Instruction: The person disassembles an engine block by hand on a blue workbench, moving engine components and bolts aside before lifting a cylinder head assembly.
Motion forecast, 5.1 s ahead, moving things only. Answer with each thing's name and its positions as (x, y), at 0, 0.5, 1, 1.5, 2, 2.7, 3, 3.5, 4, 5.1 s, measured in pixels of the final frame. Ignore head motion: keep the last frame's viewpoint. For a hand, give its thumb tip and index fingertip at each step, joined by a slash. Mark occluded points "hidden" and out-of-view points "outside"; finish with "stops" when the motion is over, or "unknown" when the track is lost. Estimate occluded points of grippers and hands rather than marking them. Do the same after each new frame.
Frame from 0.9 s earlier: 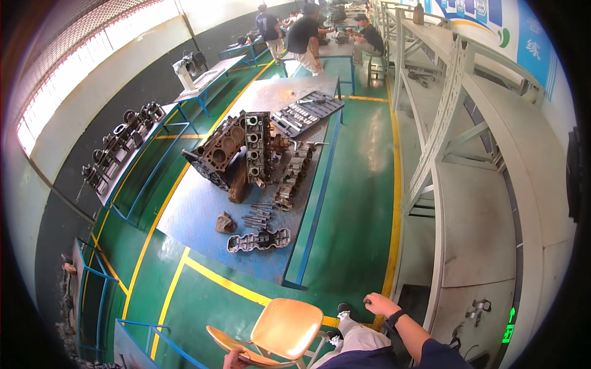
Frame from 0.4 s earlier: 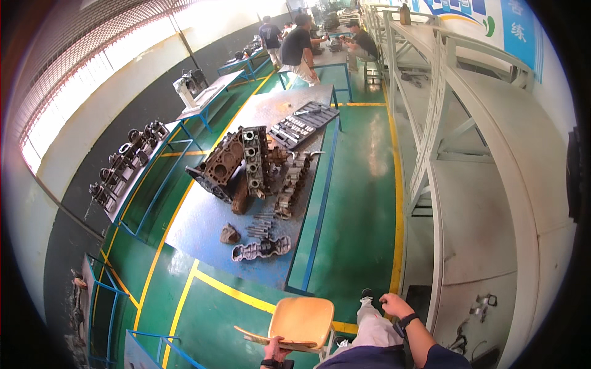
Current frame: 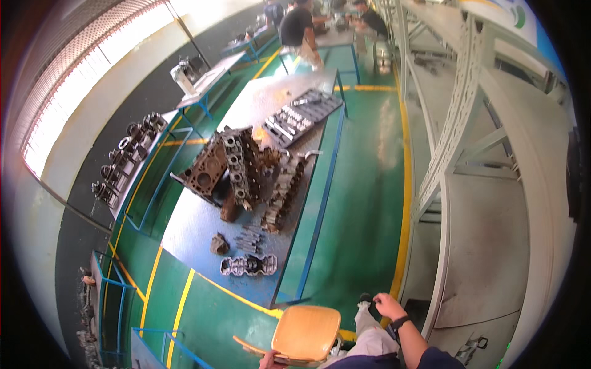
yellow wooden chair with metal frame: (304, 335) (325, 307) (339, 263) (347, 233) (315, 223) (312, 216) (329, 221) (341, 220) (348, 214) (366, 222)
left hand: (275, 351)/(280, 352) (298, 332)/(299, 335) (323, 284)/(324, 287) (347, 248)/(349, 249) (355, 241)/(362, 243) (329, 240)/(328, 231) (354, 259)/(354, 248) (383, 248)/(376, 248) (377, 231)/(372, 231) (298, 323)/(300, 329)
right hand: (377, 303)/(374, 300) (385, 298)/(381, 296) (396, 284)/(395, 282) (382, 265)/(384, 260) (359, 232)/(354, 245) (357, 227)/(359, 234) (366, 222)/(367, 227) (372, 207)/(377, 212) (374, 215)/(387, 211) (417, 219)/(420, 216)

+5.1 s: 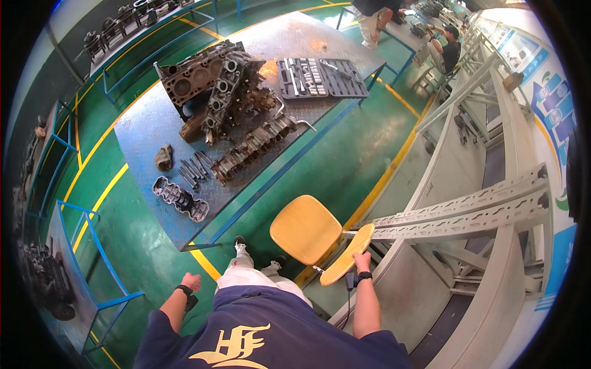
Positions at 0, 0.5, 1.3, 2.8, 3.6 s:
yellow wooden chair with metal frame: (309, 232) (314, 236) (321, 234) (313, 214) (285, 186)
left hand: (199, 277)/(199, 282) (193, 279)/(193, 285) (183, 263)/(183, 267) (157, 266)/(159, 271) (223, 218)/(224, 219)
right hand: (354, 253)/(358, 252) (363, 261)/(363, 260) (364, 259)/(372, 260) (350, 273)/(369, 261) (367, 136)/(370, 124)

